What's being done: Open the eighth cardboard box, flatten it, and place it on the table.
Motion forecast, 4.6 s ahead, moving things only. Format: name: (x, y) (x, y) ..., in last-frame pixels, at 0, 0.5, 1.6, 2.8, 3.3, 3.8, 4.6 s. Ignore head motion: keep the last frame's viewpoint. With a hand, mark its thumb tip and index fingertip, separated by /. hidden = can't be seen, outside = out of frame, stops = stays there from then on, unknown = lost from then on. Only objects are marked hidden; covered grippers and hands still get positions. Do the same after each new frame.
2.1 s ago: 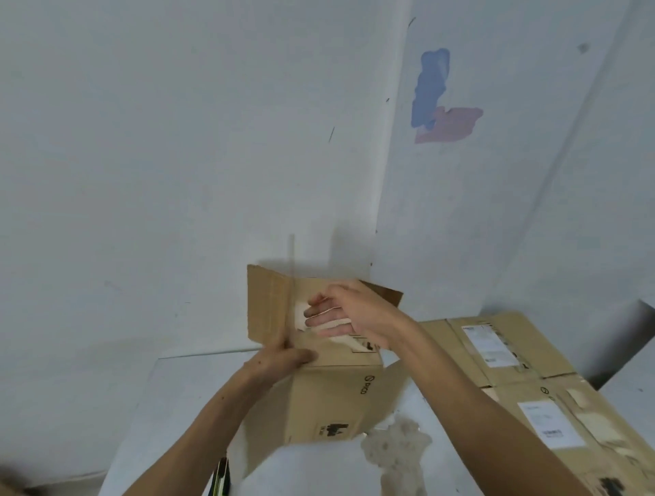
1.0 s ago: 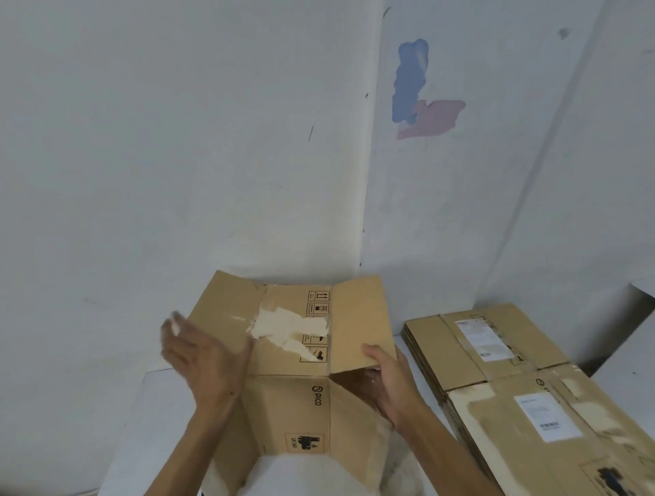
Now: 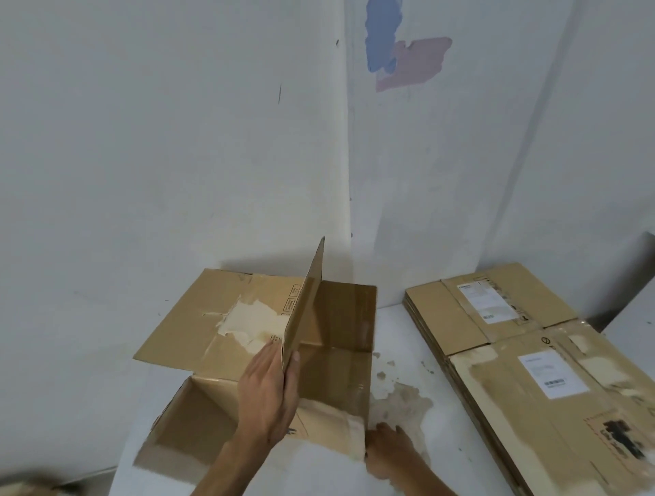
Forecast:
cardboard box with a torn white label patch: (266, 368) (277, 362) (287, 340) (300, 325) (309, 324) (298, 317) (352, 333)
left hand: (292, 350)/(294, 360) (310, 352)/(312, 328) (366, 361)/(334, 312) (246, 326)/(237, 296) (242, 297)/(241, 307) (240, 262)/(235, 285) (261, 285)/(274, 290)
right hand: (369, 449)/(359, 430) (391, 313)/(382, 313) (282, 235)/(305, 225) (355, 230)/(354, 224) (364, 232)/(364, 226) (387, 301)/(426, 305) (437, 284)/(438, 294)

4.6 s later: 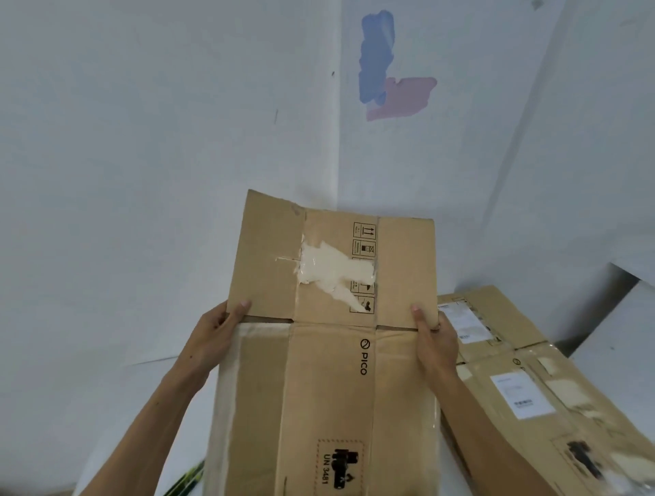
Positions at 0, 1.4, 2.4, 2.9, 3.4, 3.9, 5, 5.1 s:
cardboard box with a torn white label patch: (333, 348) (499, 369) (496, 377) (509, 388) (514, 384) (496, 375) (505, 378) (511, 382)
left hand: (246, 297)/(258, 303) (435, 352)/(434, 363) (493, 383)/(473, 358) (519, 414)/(500, 385) (514, 393)/(489, 366) (499, 374)/(462, 337) (500, 376)/(470, 346) (496, 390)/(466, 362)
right hand: (416, 304)/(416, 314) (540, 325)/(547, 332) (511, 381)/(503, 354) (538, 410)/(525, 380) (519, 384)/(505, 358) (481, 341)/(470, 320) (496, 356)/(486, 334) (501, 365)/(491, 346)

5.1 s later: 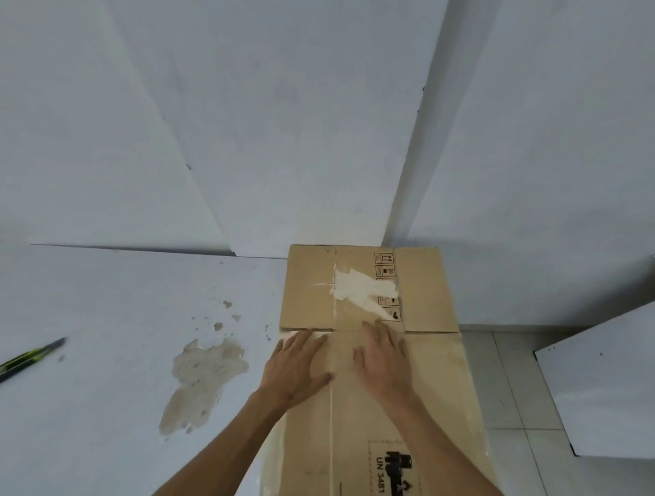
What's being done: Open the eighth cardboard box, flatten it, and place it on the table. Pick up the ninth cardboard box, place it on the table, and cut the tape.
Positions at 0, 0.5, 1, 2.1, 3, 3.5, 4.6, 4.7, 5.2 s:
left hand: (333, 373)/(324, 332) (112, 436)/(124, 397) outside outside outside outside outside outside outside
right hand: (358, 348)/(366, 323) (162, 396)/(172, 371) outside outside outside outside outside outside outside

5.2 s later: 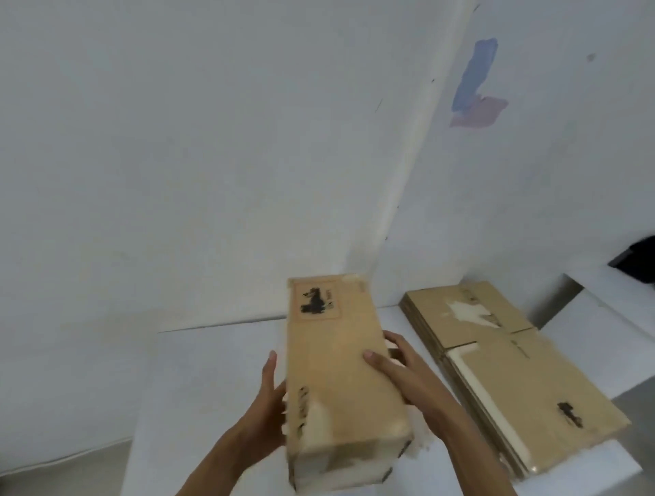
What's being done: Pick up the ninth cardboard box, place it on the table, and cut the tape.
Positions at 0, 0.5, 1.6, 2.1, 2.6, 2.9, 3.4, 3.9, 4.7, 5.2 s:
taped cardboard box with pale top flaps: (338, 380) (370, 356) (360, 372) (365, 376) (355, 384) (358, 389) (361, 386) (362, 384) (360, 384) (363, 388)
green and black utility knife: hidden (256, 436) (260, 393) (359, 357) (399, 368) (391, 363) (380, 354) (370, 345) (370, 352) (392, 374)
left hand: (279, 350)/(308, 375) (320, 352)/(335, 374) (260, 394)/(250, 398) (345, 344)/(352, 352) (329, 354)/(304, 320) (337, 367)/(303, 333) stops
right hand: (367, 350)/(375, 332) (357, 347)/(352, 326) (316, 385)/(318, 348) (338, 337)/(333, 345) (360, 346)/(368, 357) (348, 334)/(348, 339) (332, 319)/(334, 329) (330, 324)/(333, 334) (338, 337)/(345, 348) (357, 359)/(363, 371)

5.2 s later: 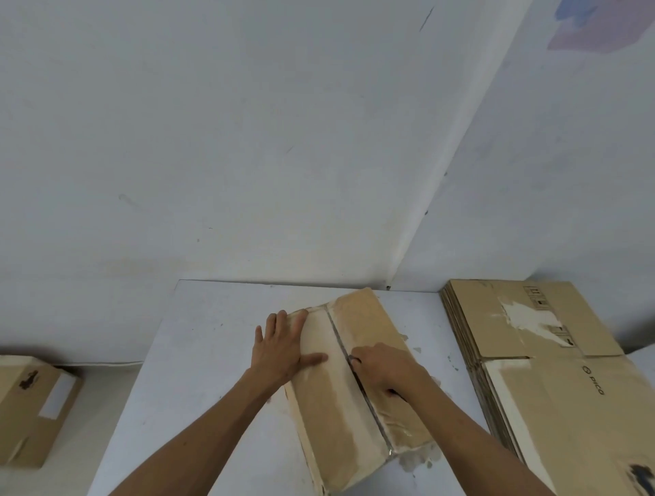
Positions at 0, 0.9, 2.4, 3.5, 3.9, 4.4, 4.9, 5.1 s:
green and black utility knife: (387, 387) (362, 357) (429, 472) (459, 472) (460, 480) (456, 474) (467, 470) (464, 477)
left hand: (328, 354)/(302, 313) (324, 354)/(303, 312) (366, 481)/(377, 402) (373, 462)/(376, 394) (379, 462)/(376, 397) (378, 465)/(379, 407) (382, 465)/(382, 411) (386, 458)/(381, 416)
right hand: (355, 354)/(362, 368) (349, 337)/(352, 347) (403, 447)/(404, 456) (397, 461)/(408, 447) (400, 463)/(409, 448) (391, 453)/(402, 438) (401, 448)/(413, 442) (402, 455)/(413, 447)

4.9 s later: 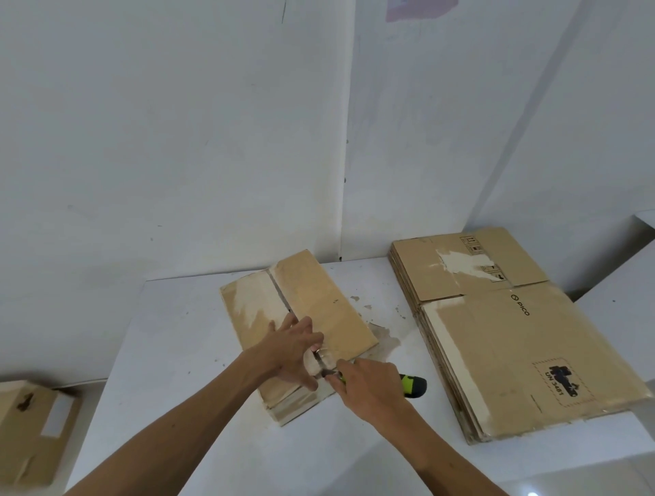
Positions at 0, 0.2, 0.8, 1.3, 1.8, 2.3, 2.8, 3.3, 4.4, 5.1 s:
taped cardboard box with pale top flaps: (298, 329) (298, 330) (286, 366) (282, 368) (281, 365) (265, 362) (261, 359) (261, 358) (256, 357) (243, 367)
green and black utility knife: (387, 381) (384, 387) (380, 358) (364, 362) (370, 353) (340, 292) (334, 285) (331, 284) (302, 289) (313, 274)
left hand: (315, 390)/(318, 350) (318, 383)/(314, 352) (306, 373)/(287, 380) (278, 357)/(281, 329) (290, 322)/(254, 280) (279, 328)/(251, 279) (275, 328)/(251, 281) (277, 328)/(254, 280) (267, 341)/(258, 283) (260, 363)/(272, 298)
right hand: (329, 372)/(345, 370) (329, 377)/(344, 374) (326, 339)/(359, 317) (324, 362)/(340, 337) (329, 370)/(342, 337) (294, 301)/(309, 295) (291, 297)/(310, 294) (287, 298)/(311, 295) (285, 304)/(307, 300) (295, 282)/(316, 285)

